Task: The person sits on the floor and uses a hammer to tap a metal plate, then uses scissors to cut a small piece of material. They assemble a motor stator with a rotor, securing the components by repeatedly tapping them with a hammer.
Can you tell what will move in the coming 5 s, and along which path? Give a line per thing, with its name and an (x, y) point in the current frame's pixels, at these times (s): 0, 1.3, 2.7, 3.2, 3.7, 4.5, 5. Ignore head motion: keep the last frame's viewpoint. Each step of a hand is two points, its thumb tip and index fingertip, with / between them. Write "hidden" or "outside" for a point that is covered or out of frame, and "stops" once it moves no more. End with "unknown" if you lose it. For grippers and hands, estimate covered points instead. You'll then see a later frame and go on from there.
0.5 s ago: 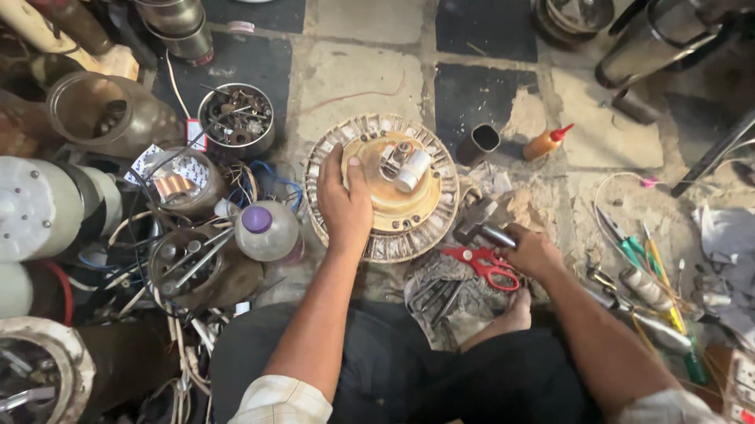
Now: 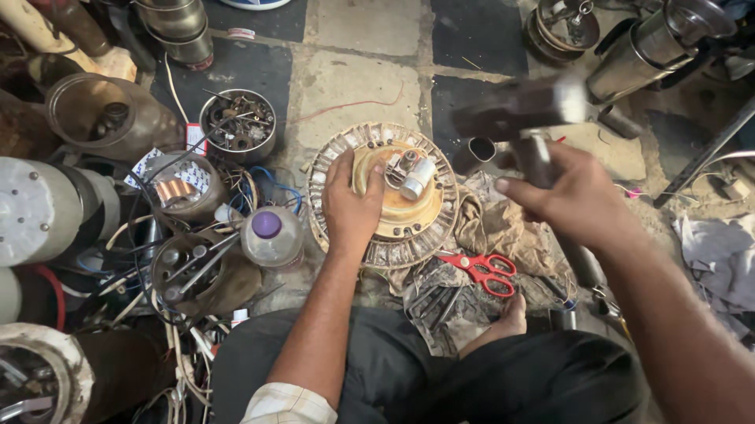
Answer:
hammer with metal handle: (534, 153) (449, 166) (535, 231) (521, 252) (595, 255) stops
round cream fan motor with capacitor: (396, 188) (405, 191) (405, 197) (412, 201) (410, 201) (451, 199) (470, 211)
left hand: (377, 167)/(349, 149) (382, 172)/(355, 154) (386, 176)/(362, 155) (363, 172)/(364, 160) (368, 168)/(367, 160) (395, 166)/(401, 147) (420, 177)/(430, 153)
right hand: (501, 188)/(512, 173) (488, 188)/(472, 153) (524, 235)/(535, 224) (506, 260)/(509, 238) (455, 206)/(441, 212) (510, 208)/(499, 189) (536, 200)/(507, 190)

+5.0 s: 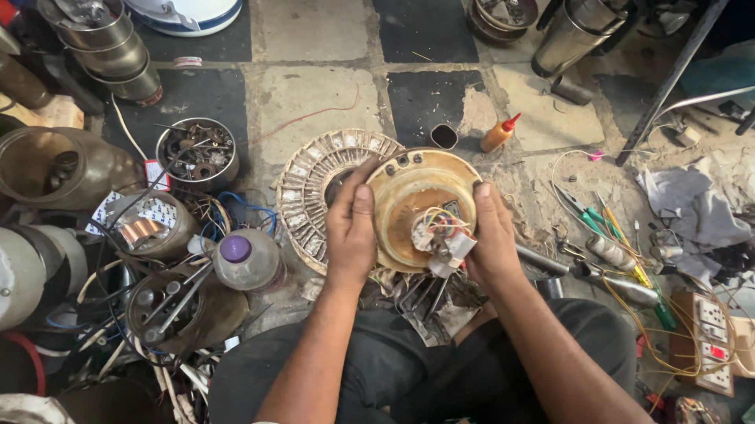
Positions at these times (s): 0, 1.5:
round cream fan motor with capacitor: (425, 210) (397, 199)
left hand: (366, 187)/(374, 160) (344, 192)/(408, 170)
right hand: (486, 187)/(458, 181) (482, 173)/(449, 158)

